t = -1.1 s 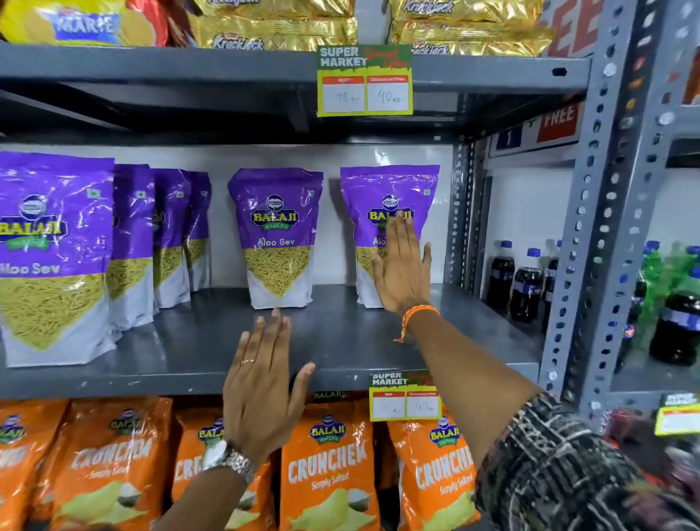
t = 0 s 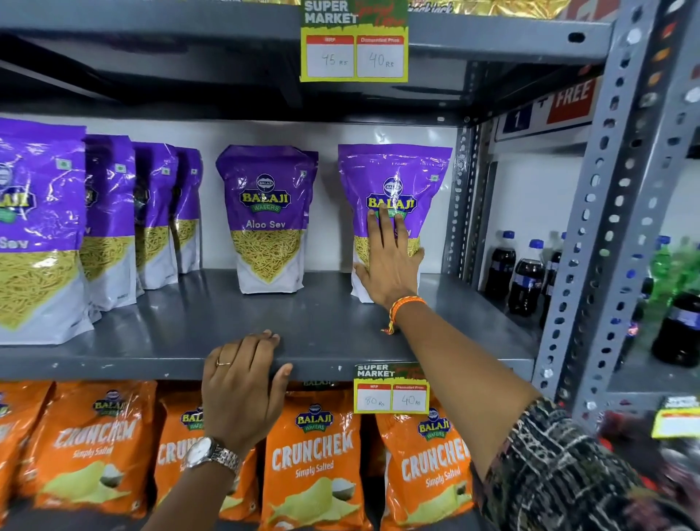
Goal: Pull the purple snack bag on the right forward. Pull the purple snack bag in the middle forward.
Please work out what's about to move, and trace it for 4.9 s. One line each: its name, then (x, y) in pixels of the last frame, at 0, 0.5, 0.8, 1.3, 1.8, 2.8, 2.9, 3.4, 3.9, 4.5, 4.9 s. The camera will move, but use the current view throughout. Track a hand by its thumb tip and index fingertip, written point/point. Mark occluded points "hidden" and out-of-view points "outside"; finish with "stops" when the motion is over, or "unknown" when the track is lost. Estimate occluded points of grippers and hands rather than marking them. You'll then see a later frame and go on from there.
purple Balaji Aloo Sev snack bag: (392, 221) (407, 233) (415, 250) (429, 259) (417, 239) (415, 233) (414, 234) (408, 237) stops
purple Balaji Aloo Sev snack bag: (268, 219) (268, 219) (268, 219) (268, 219) (268, 219) (268, 219) (268, 219) (268, 219) (266, 219) (256, 224) (234, 229)
left hand: (285, 355)/(269, 343) (284, 364)/(270, 349) (283, 367)/(270, 353) (282, 370)/(267, 356) (284, 362)/(268, 349) (284, 364)/(271, 349) (279, 365)/(271, 347) (160, 355)/(159, 335) (151, 363)/(149, 343) stops
right hand: (359, 268)/(376, 218) (364, 291)/(385, 228) (365, 310)/(394, 243) (375, 314)/(401, 258) (382, 284)/(399, 236) (384, 271)/(404, 225) (372, 261)/(391, 213) (238, 241)/(251, 205) (230, 255)/(250, 211) (225, 263)/(235, 215) (197, 284)/(208, 222)

